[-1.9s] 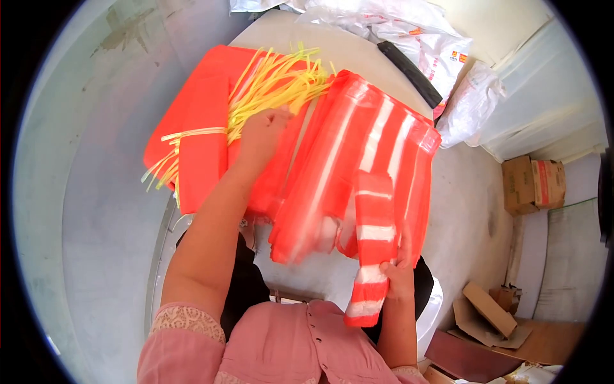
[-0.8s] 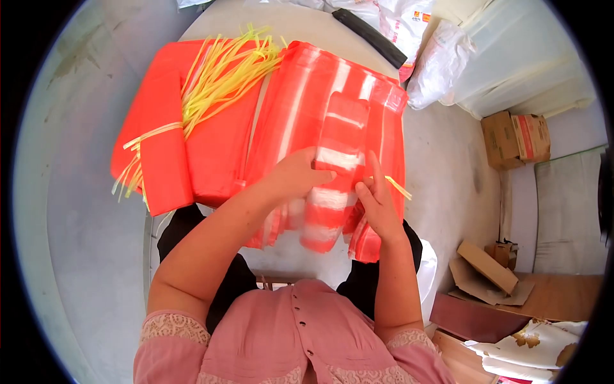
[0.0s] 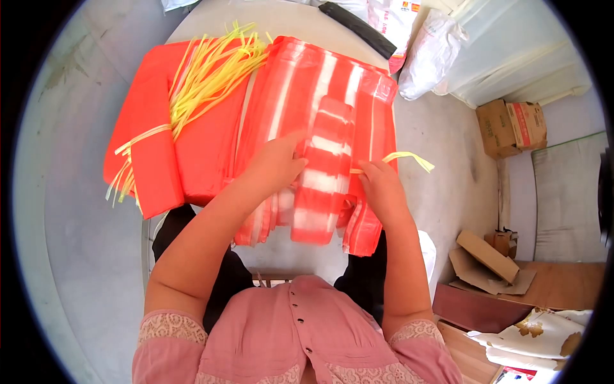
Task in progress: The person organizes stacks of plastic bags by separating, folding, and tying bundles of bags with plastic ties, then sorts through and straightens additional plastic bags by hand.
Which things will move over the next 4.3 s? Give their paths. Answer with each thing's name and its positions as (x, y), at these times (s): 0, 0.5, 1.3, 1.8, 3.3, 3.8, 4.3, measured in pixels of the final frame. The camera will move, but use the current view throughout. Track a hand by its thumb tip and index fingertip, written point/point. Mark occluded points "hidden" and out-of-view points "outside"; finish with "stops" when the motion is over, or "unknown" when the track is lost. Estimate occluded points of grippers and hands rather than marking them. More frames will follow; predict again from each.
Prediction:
folded red-and-white striped bag bundle: (323, 171) (326, 176) (326, 169) (307, 160) (145, 136) (235, 147) (242, 160)
yellow plastic tie strip: (386, 159) (381, 194) (349, 119) (313, 101) (175, 193) (255, 193) (257, 215)
stack of white plastic bags: hidden hidden hidden (511, 357) (348, 138) (339, 130) (342, 125)
left hand: (304, 163)/(307, 137) (304, 169)/(299, 153) (315, 181)/(306, 147) (314, 161)/(314, 152) (116, 123)/(131, 101) (219, 112)/(232, 100) (235, 128)/(239, 122)
right hand: (365, 176)/(361, 163) (388, 206)/(388, 203) (339, 178)/(350, 145) (324, 177)/(321, 137) (293, 233)/(291, 205) (390, 190)/(407, 166) (389, 171)/(404, 154)

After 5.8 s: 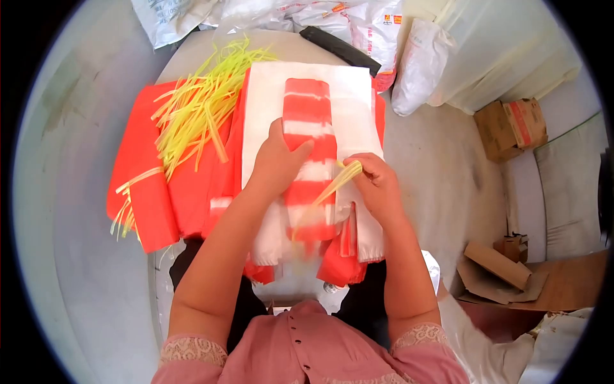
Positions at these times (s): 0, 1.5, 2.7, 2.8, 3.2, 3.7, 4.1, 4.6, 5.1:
folded red-and-white striped bag bundle: (310, 158) (316, 167) (312, 171) (310, 172) (310, 171) (313, 174) (331, 167) stops
yellow plastic tie strip: (345, 175) (308, 182) (293, 154) (296, 148) (315, 143) (348, 121) (367, 113) (354, 114) (350, 120)
left hand: (308, 143)/(285, 122) (297, 180)/(303, 173) (281, 168)/(277, 164) (281, 171)/(275, 164) (278, 173)/(275, 166) (279, 168)/(280, 161) (301, 158)/(303, 147) (327, 175)/(334, 140) (326, 173)/(330, 141)
right hand: (353, 171)/(347, 163) (313, 161)/(314, 162) (316, 167)/(311, 163) (321, 163)/(316, 159) (325, 172)/(326, 161) (335, 167)/(347, 134) (357, 151)/(369, 128) (354, 153)/(365, 129) (357, 151)/(364, 134)

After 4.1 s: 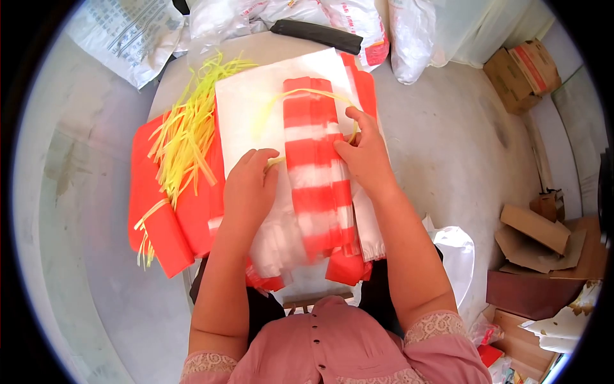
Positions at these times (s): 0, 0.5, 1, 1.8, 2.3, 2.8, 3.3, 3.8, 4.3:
yellow plastic tie strip: (336, 97) (324, 102) (324, 109) (294, 142) (288, 146) (299, 156) (303, 157) (304, 157) (298, 156)
left hand: (273, 166)/(274, 154) (308, 177)/(306, 138) (308, 174)/(306, 139) (286, 164)/(288, 142) (277, 168)/(286, 162) (297, 168)/(291, 136) (295, 161)/(291, 161) (294, 159)/(294, 155) (283, 156)/(286, 157)
right hand: (338, 141)/(349, 112) (335, 144)/(343, 114) (339, 141)/(345, 120) (316, 164)/(304, 153) (304, 167)/(298, 159) (301, 163)/(304, 164) (307, 157)/(306, 153) (316, 157)/(303, 143) (313, 154)/(308, 149)

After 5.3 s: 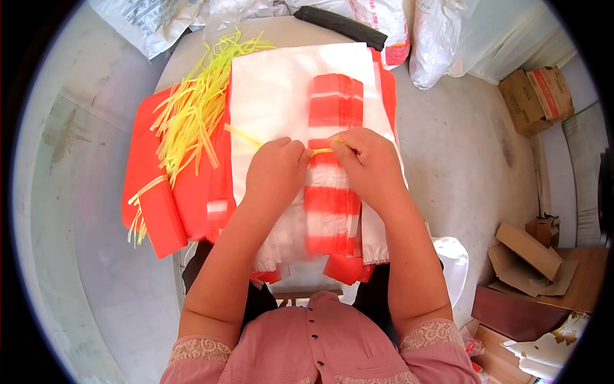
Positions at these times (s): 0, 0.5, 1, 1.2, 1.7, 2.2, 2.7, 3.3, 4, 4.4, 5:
yellow plastic tie strip: (321, 151) (327, 150) (319, 159) (316, 162) (342, 147) (321, 145) (327, 153) (326, 158) (325, 156) (329, 158) (329, 162)
left hand: (305, 152)/(294, 160) (304, 154)/(293, 164) (310, 158)/(302, 162) (308, 170)/(300, 170) (313, 161)/(320, 135) (319, 151)/(317, 159) (320, 161)/(317, 160) (315, 150)/(313, 160) (308, 147)/(304, 155) (304, 142)/(297, 148) (321, 166)/(314, 156)
right hand: (336, 145)/(336, 148) (351, 143)/(357, 152) (329, 150)/(339, 161) (326, 160)/(331, 160) (326, 159)/(329, 160) (332, 163)/(334, 155) (336, 156)/(331, 147) (332, 164)/(326, 154) (343, 162)/(342, 158) (356, 175)/(354, 172) (365, 161)/(369, 129)

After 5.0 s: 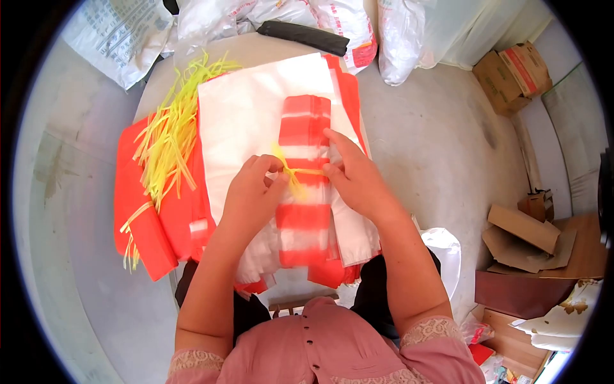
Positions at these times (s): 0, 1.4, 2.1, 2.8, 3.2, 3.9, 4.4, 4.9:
folded red-and-white striped bag bundle: (305, 180) (326, 190) (328, 191) (330, 197) (329, 201) (328, 190) (356, 188) (335, 199)
yellow plastic tie strip: (293, 172) (321, 179) (323, 180) (330, 190) (317, 187) (330, 178) (350, 183) (336, 196)
left hand: (285, 177)/(278, 168) (316, 202)/(315, 180) (315, 202)/(314, 181) (317, 211)/(318, 187) (319, 217)/(323, 193) (312, 200)/(315, 174) (321, 239)/(325, 209) (295, 246)/(302, 216)
right hand: (327, 166)/(329, 135) (347, 182)/(372, 138) (348, 184)/(361, 137) (368, 173)/(369, 147) (328, 184)/(322, 172) (359, 156)/(372, 125) (375, 136)/(389, 120) (377, 136)/(376, 125)

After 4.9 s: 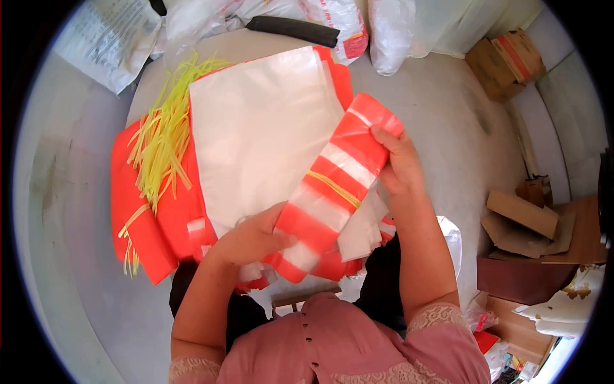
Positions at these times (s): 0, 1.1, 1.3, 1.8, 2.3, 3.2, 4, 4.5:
folded red-and-white striped bag bundle: (333, 189) (74, 200) (112, 216) (110, 224) (102, 205) stops
yellow plastic tie strip: (334, 187) (116, 169) (129, 199) (128, 209) (122, 209) (122, 209) hidden hidden
bunch of yellow-green plastic ties: (173, 108) (173, 108) (173, 108) (173, 108) (170, 106) (179, 97) (172, 99) (158, 112)
left hand: (294, 240)/(300, 209) (121, 221)/(116, 201) (130, 227)/(130, 219) (129, 239)/(117, 235) (187, 144)/(149, 119) (173, 151)/(145, 122) (147, 136)/(147, 137) (137, 156)/(128, 152)
right hand: (373, 124)/(371, 114) (405, 111)/(359, 92) (396, 114)/(353, 99) (390, 115)/(352, 105) (384, 117)/(347, 114) (379, 122)/(340, 116) (377, 117)/(338, 113) (375, 115)/(339, 111)

